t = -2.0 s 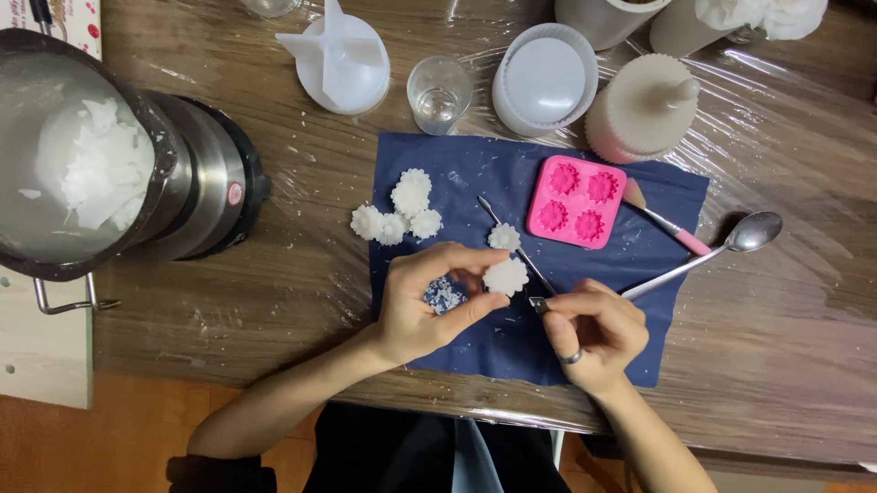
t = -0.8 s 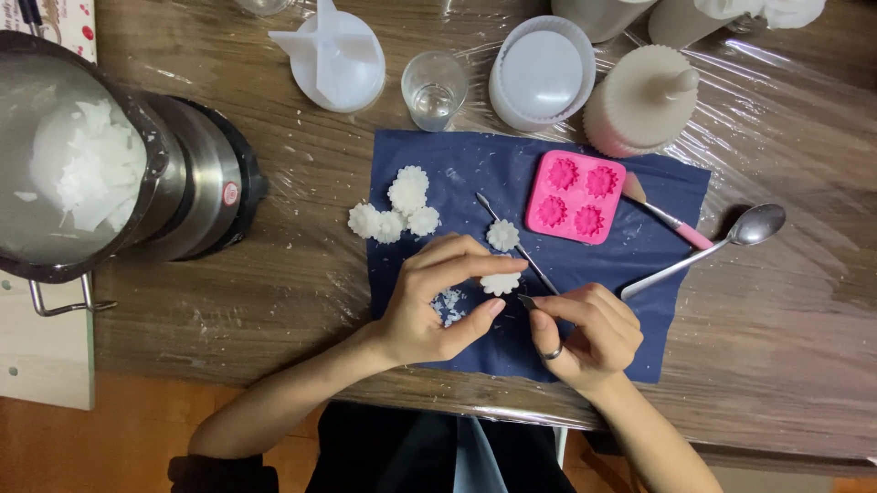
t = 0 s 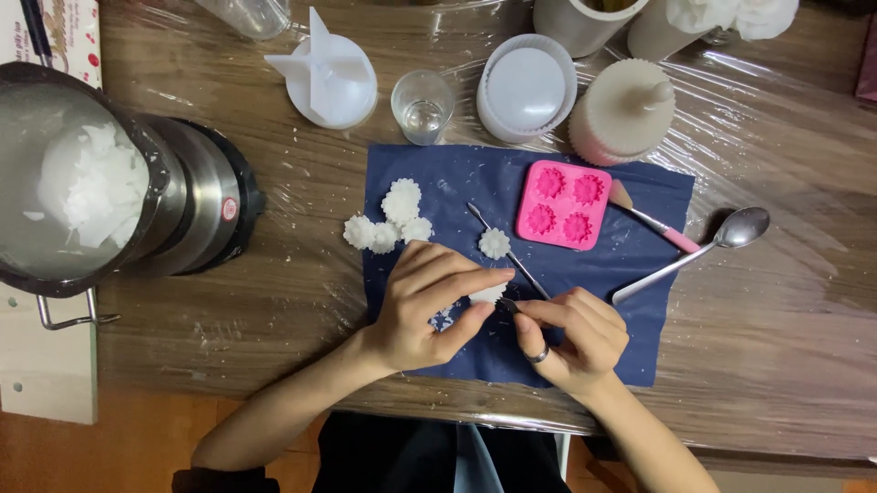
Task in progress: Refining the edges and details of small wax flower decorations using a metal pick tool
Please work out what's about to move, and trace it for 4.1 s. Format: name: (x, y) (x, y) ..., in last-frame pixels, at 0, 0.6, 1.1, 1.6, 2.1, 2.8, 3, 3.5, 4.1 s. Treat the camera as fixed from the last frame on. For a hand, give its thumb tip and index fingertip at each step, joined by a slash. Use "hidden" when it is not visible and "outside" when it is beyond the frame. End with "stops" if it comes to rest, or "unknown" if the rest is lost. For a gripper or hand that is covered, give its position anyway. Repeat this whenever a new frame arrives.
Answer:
white wax flower: (488, 292) (480, 281) (478, 280) (483, 286) (486, 277) (472, 272) (492, 280) (534, 273) (515, 285)
small dark metal blade: (508, 304) (501, 315) (502, 305) (513, 309) (522, 302) (608, 346) (604, 348) (571, 324) (542, 304)
left hand: (493, 303)/(513, 274) (496, 302)/(503, 258) (495, 304)/(499, 256) (496, 302)/(503, 261) (486, 278)/(500, 265) (477, 283)/(481, 261) (499, 289)/(507, 271) (533, 298)/(541, 253) (520, 309)/(504, 270)
right hand: (519, 313)/(516, 307) (507, 320)/(506, 316) (517, 315)/(512, 310) (526, 316)/(522, 312) (536, 311)/(531, 305) (624, 356)/(611, 341) (620, 357)/(609, 341) (599, 333)/(591, 325) (551, 314)/(557, 311)

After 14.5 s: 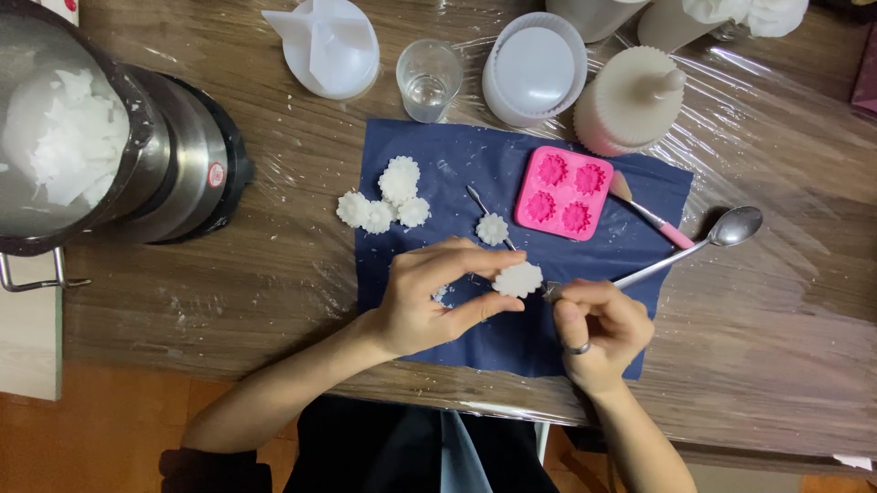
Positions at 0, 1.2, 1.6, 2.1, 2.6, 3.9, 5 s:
small dark metal blade: (551, 292) (534, 292) (533, 292) (538, 299) (539, 293) (540, 304) (536, 295)
right hand: (554, 297)/(553, 295) (539, 298)/(538, 297) (537, 300)/(535, 297) (541, 306)/(542, 302) (541, 300)/(541, 297) (550, 306)/(549, 306) (540, 302)/(539, 299)

